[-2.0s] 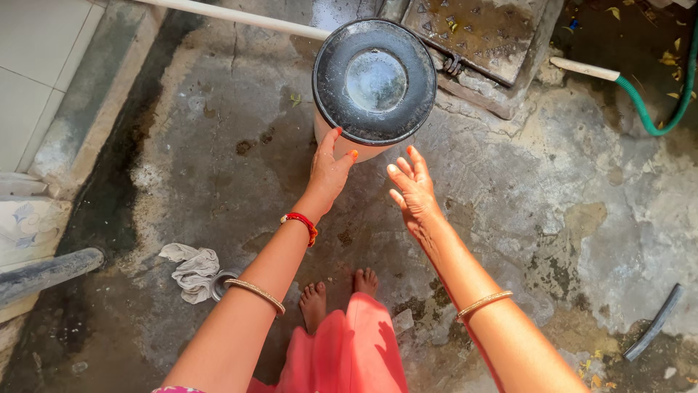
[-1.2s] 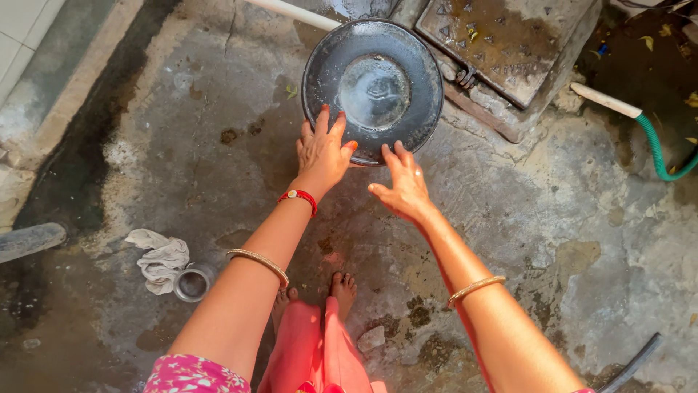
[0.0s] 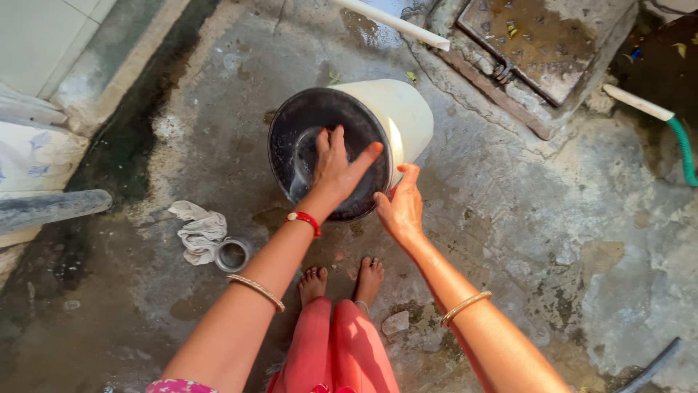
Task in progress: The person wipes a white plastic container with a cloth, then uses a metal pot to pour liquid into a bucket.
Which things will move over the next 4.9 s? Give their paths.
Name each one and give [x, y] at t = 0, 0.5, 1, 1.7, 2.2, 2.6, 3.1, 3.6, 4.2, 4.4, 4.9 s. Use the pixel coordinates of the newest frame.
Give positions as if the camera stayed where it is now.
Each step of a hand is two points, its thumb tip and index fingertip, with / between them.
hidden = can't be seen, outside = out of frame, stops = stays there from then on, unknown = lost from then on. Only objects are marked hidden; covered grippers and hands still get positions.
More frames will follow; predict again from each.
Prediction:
white plastic container with black base: [354, 142] [330, 154] [326, 162] [320, 167] [271, 194] [242, 213] [56, 312] outside outside outside outside
left hand: [377, 149]/[336, 125] [295, 185]/[263, 184] [307, 195]/[274, 188] [280, 197]/[246, 198] [285, 170]/[261, 161] [228, 225]/[212, 207] [53, 366]/[60, 343] outside outside outside outside
right hand: [380, 192]/[402, 166] [352, 198]/[371, 169] [376, 158]/[406, 134] [385, 124]/[398, 123] [294, 179]/[297, 152] [261, 233]/[247, 224] [144, 368]/[129, 375] outside outside [64, 387]/outside [79, 374]/[57, 386]

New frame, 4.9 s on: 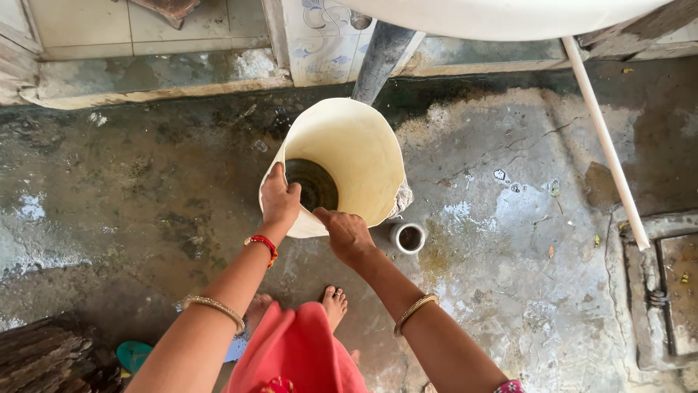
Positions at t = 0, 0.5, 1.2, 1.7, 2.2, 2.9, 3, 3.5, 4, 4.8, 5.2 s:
white plastic container with black base: [335, 166] [321, 133] [336, 125] [339, 121] [347, 148] [351, 155] [353, 156] [362, 132] [374, 146] [360, 134] [354, 128]
off-white cloth rag: [402, 198] [402, 198] [402, 198] [402, 198] [402, 198] [402, 198] [402, 198] [402, 198] [430, 212] [372, 154] [413, 154]
left hand: [292, 184]/[286, 176] [276, 168]/[266, 152] [283, 155]/[270, 128] [287, 136]/[280, 97] [299, 115]/[301, 87] [357, 30]/[357, 27] [373, 43]/[362, 58] [423, 115]/[403, 99] [414, 66]/[408, 54] unknown
right hand: [338, 229]/[316, 212] [326, 207]/[310, 197] [323, 194]/[307, 184] [319, 185]/[310, 175] [317, 203]/[327, 181] [380, 146]/[416, 129] [384, 149]/[417, 127] [402, 129]/[464, 98] [425, 204]/[441, 212] [360, 96]/[378, 77] [420, 122]/[422, 124]

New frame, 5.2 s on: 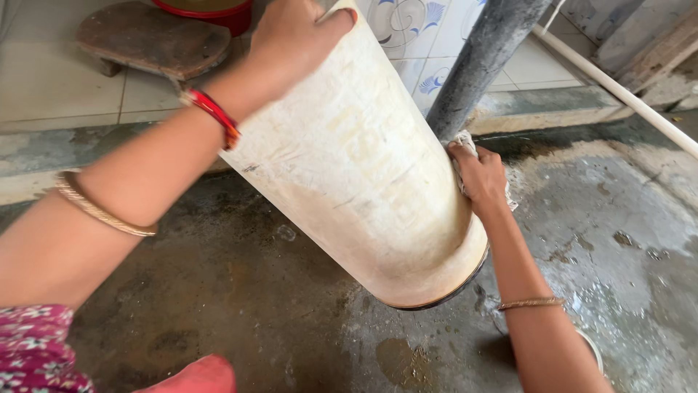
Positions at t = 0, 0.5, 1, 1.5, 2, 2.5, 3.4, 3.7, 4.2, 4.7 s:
white plastic container with black base: [358, 164] [359, 146] [336, 153] [331, 160] [324, 159] [317, 157] [300, 151] [314, 154] [303, 150] [304, 145]
off-white cloth rag: [471, 162] [430, 54] [441, 109] [423, 86] [407, 86] [393, 81] [401, 119] [401, 81] [377, 96] [391, 113]
left hand: [348, 18]/[314, 45] [353, 86]/[366, 71] [379, 42]/[370, 51] [342, 58]/[332, 60] unknown
right hand: [452, 141]/[455, 153] [404, 41]/[415, 29] [424, 100]/[418, 107] [408, 86]/[419, 78] [395, 69]/[398, 63] [378, 65]/[400, 44] [392, 98]/[385, 100] [388, 68]/[391, 53] [366, 89]/[370, 63] [378, 99]/[382, 87]

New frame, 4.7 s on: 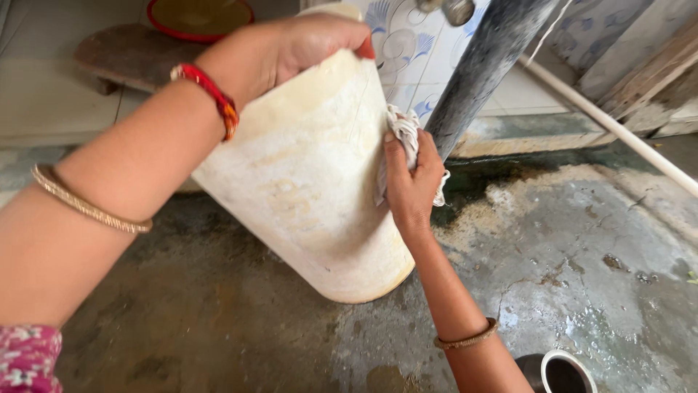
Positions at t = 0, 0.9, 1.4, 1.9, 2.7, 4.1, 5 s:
white plastic container with black base: [316, 175] [323, 169] [323, 182] [326, 179] [314, 169] [311, 155] [340, 183]
off-white cloth rag: [406, 147] [410, 150] [375, 86] [424, 151] [395, 133] [375, 63] [368, 74]
left hand: [376, 54]/[377, 74] [327, 70]/[332, 49] [353, 44]/[351, 52] [330, 60]/[337, 70] [329, 37]/[354, 91] outside/[307, 12] [327, 46]/[313, 84]
right hand: [392, 133]/[397, 121] [403, 136]/[399, 143] [366, 81]/[368, 58] [410, 132]/[412, 139] [386, 128]/[388, 113] [364, 61]/[362, 67] [332, 79]/[346, 52]

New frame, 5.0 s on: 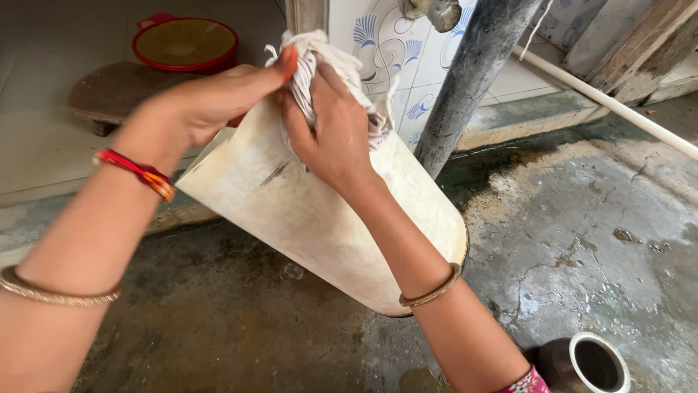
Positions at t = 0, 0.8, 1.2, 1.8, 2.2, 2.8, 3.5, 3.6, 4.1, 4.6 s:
white plastic container with black base: [327, 196] [310, 182] [300, 183] [288, 189] [279, 184] [213, 184] [211, 191] [219, 185] [226, 195] [224, 191]
off-white cloth rag: [333, 87] [363, 138] [345, 110] [409, 186] [418, 187] [369, 167] [357, 169] [363, 146] [350, 242] [364, 159]
left hand: [289, 68]/[283, 105] [247, 43]/[250, 56] [230, 89]/[236, 82] [221, 97]/[222, 101] [192, 76]/[195, 83] [88, 82]/[82, 84] [77, 97]/[59, 113] [90, 94]/[74, 109] [105, 104]/[84, 122] [96, 103]/[77, 113]
right hand: [299, 98]/[308, 70] [333, 131]/[352, 115] [314, 105]/[325, 102] [402, 171]/[407, 180] [422, 190]/[418, 183] [379, 171]/[367, 160] [362, 186]/[353, 189] [368, 162]/[361, 164] [350, 226]/[339, 232] [370, 167]/[360, 166]

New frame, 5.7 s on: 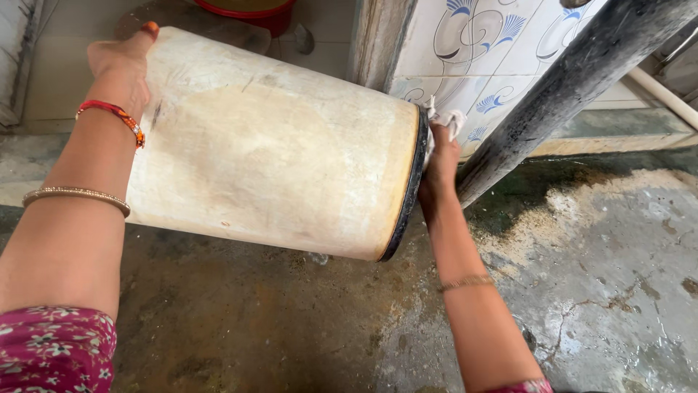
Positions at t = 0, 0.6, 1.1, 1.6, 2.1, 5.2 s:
white plastic container with black base: [275, 150] [274, 158] [279, 151] [304, 191] [322, 184] [231, 27]
off-white cloth rag: [443, 126] [364, 287] [434, 264] [426, 295] stops
left hand: [154, 26]/[139, 50] [145, 26]/[121, 53] [190, 1]/[165, 9] [381, 14]/[333, 59] outside/[292, 16] unknown
right hand: [435, 126]/[423, 128] [388, 236]/[365, 236] [428, 220]/[420, 228] [461, 96]/[453, 98] [452, 88]/[445, 110] outside

